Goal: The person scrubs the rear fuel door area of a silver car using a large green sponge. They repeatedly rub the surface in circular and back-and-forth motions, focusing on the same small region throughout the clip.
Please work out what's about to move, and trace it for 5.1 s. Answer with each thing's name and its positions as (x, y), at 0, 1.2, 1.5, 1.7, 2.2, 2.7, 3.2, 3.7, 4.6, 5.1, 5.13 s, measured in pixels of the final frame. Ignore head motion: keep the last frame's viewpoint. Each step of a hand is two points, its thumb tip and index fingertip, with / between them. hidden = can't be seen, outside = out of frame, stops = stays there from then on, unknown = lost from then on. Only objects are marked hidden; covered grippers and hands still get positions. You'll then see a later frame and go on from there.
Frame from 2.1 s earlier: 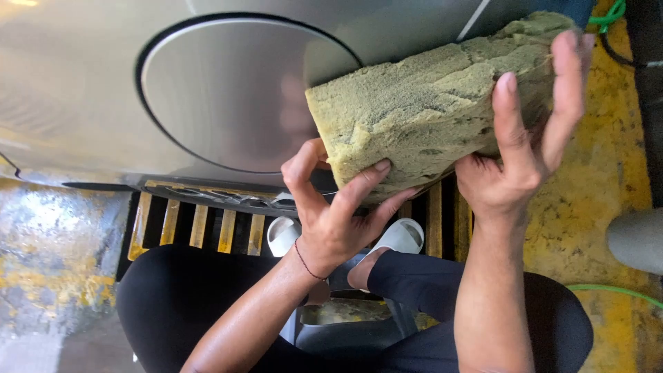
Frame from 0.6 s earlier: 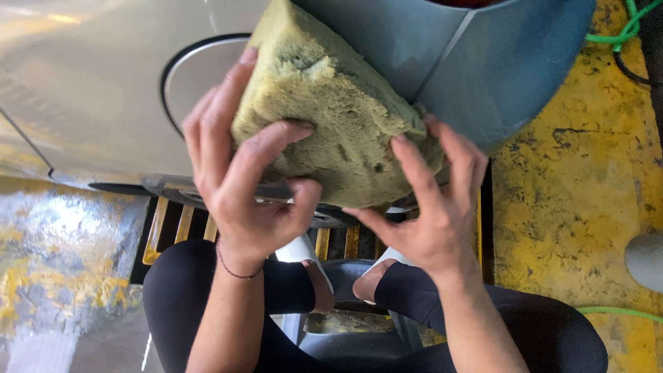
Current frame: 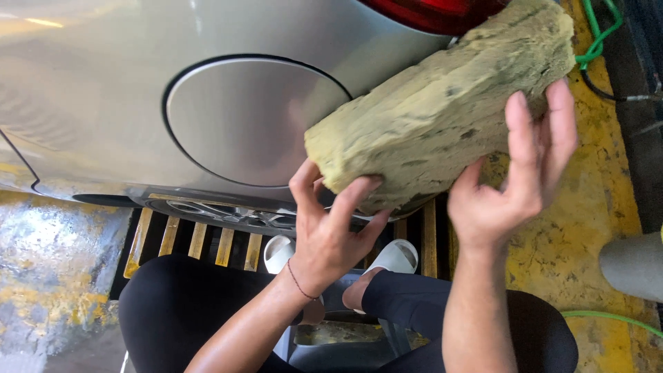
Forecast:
large green sponge: (440, 109) (315, 116) (383, 120) (437, 130) (404, 120) (262, 128) (205, 117) (319, 88) (451, 88) (283, 71) (275, 74)
left hand: (384, 206)/(372, 181) (261, 144)/(309, 123) (339, 168)/(393, 143) (375, 195)/(398, 157) (365, 216)/(324, 192) (239, 216)/(187, 188) (117, 159)/(133, 105) (242, 147)/(286, 81) (397, 206)/(361, 179) (209, 163)/(170, 119) (197, 161)/(156, 114)
right hand: (506, 142)/(519, 101) (322, 223)/(383, 185) (398, 208)/(448, 165) (476, 172)/(507, 132) (477, 160)/(470, 105) (334, 170)/(317, 130) (292, 207)/(302, 179) (328, 208)/(399, 155) (490, 136)/(561, 73) (335, 164)/(382, 106) (330, 172)/(368, 118)

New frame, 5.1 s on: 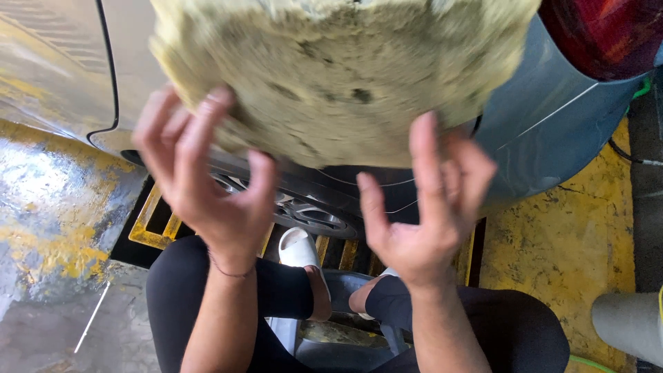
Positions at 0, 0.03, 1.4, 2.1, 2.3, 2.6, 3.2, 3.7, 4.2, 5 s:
large green sponge: (337, 73) (327, 74) (518, 134) (399, 124) (302, 118) (257, 105) (311, 77) (392, 111) (483, 128) (218, 84)
left hand: (241, 146)/(220, 98) (230, 141)/(208, 90) (413, 211)/(425, 180) (323, 244)/(319, 209) (237, 184)/(221, 170) (198, 128)/(171, 103) (324, 109)/(341, 87) (395, 148)/(410, 119) (388, 214)/(407, 176) (148, 153)/(92, 96)
right hand: (364, 170)/(425, 125) (356, 177)/(408, 134) (540, 177)/(582, 153) (437, 179)/(453, 129) (326, 199)/(361, 149) (312, 213)/(333, 174) (309, 254)/(315, 186) (386, 253)/(399, 192) (429, 201)/(521, 137) (258, 217)/(277, 156)

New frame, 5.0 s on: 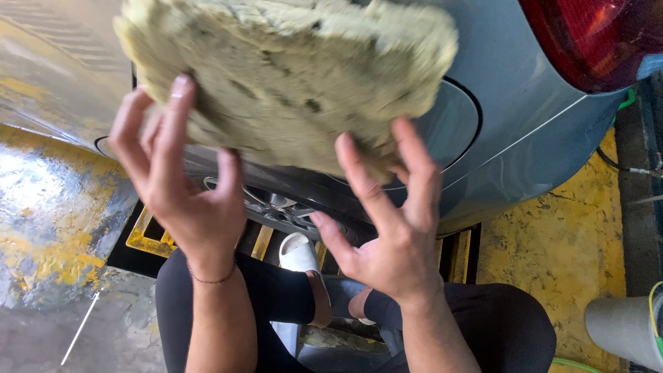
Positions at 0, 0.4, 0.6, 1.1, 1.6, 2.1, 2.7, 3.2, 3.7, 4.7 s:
large green sponge: (290, 81) (308, 95) (360, 103) (531, 122) (519, 121) (395, 131) (383, 151) (435, 169) (424, 155) (353, 153)
left hand: (212, 146)/(183, 89) (224, 153)/(242, 79) (260, 161)/(299, 96) (415, 198)/(432, 161) (411, 206)/(415, 170) (328, 168)/(321, 136) (337, 179)/(355, 155) (376, 223)/(372, 192) (346, 222)/(334, 196) (279, 176)/(306, 152)
right hand: (315, 208)/(345, 147) (355, 219)/(369, 180) (390, 219)/(407, 185) (494, 190)/(569, 152) (466, 193)/(548, 148) (375, 202)/(442, 179) (371, 234)/(414, 215) (459, 212)/(485, 191) (454, 208)/(478, 182) (375, 231)/(400, 222)

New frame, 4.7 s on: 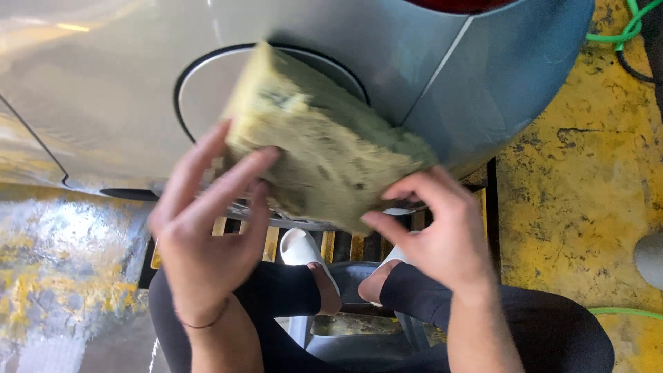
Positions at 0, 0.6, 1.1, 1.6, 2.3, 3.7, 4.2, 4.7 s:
large green sponge: (321, 143) (382, 123) (265, 139) (314, 165) (348, 164) (373, 160) (371, 161) (384, 131)
left hand: (250, 183)/(265, 155) (308, 190)/(292, 168) (203, 194)/(181, 167) (272, 231)/(228, 196) (299, 220)/(265, 194) (326, 213)/(301, 183) (327, 216)/(296, 184) (334, 183)/(304, 160)
right hand: (366, 215)/(389, 201) (426, 165)/(472, 140) (310, 212)/(352, 164) (368, 205)/(383, 160) (381, 210)/(429, 154) (408, 200)/(456, 150) (402, 201)/(458, 152) (412, 178)/(475, 130)

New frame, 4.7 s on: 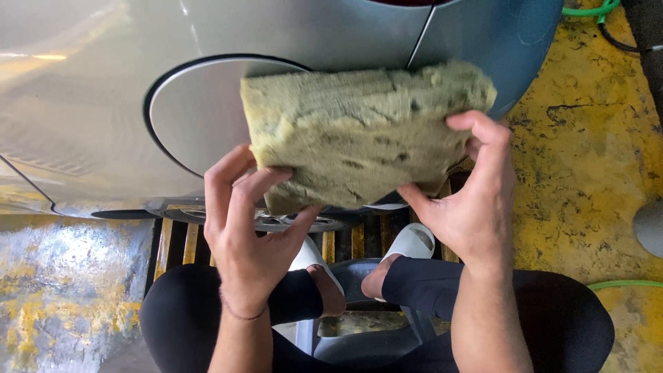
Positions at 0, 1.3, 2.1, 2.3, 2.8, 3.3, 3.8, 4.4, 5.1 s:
large green sponge: (363, 135) (379, 144) (373, 160) (377, 136) (349, 160) (336, 160) (342, 144) (326, 139) (319, 141)
left hand: (317, 192)/(282, 173) (340, 203)/(310, 181) (347, 223)/(311, 196) (342, 203)/(300, 179) (319, 219)/(277, 195) (308, 217)/(256, 201) (300, 207)/(247, 185) (282, 195)/(229, 181) (280, 200)/(226, 188)
right hand: (398, 179)/(455, 125) (410, 185)/(471, 128) (416, 203)/(456, 144) (417, 172)/(471, 122) (385, 213)/(434, 142) (381, 208)/(425, 142) (377, 186)/(427, 131) (370, 185)/(420, 130) (362, 187)/(410, 131)

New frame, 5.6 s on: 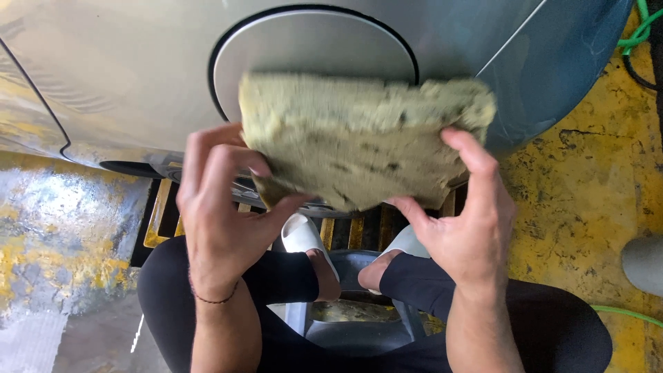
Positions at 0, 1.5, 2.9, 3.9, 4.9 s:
large green sponge: (363, 140) (362, 125) (349, 156) (352, 102) (340, 149)
left hand: (313, 192)/(260, 170) (310, 183)/(248, 161) (313, 212)/(244, 190) (282, 168)/(226, 141) (295, 199)/(237, 183)
right hand: (390, 191)/(452, 138) (396, 174)/(461, 128) (383, 213)/(440, 153) (399, 178)/(458, 126) (388, 208)/(434, 151)

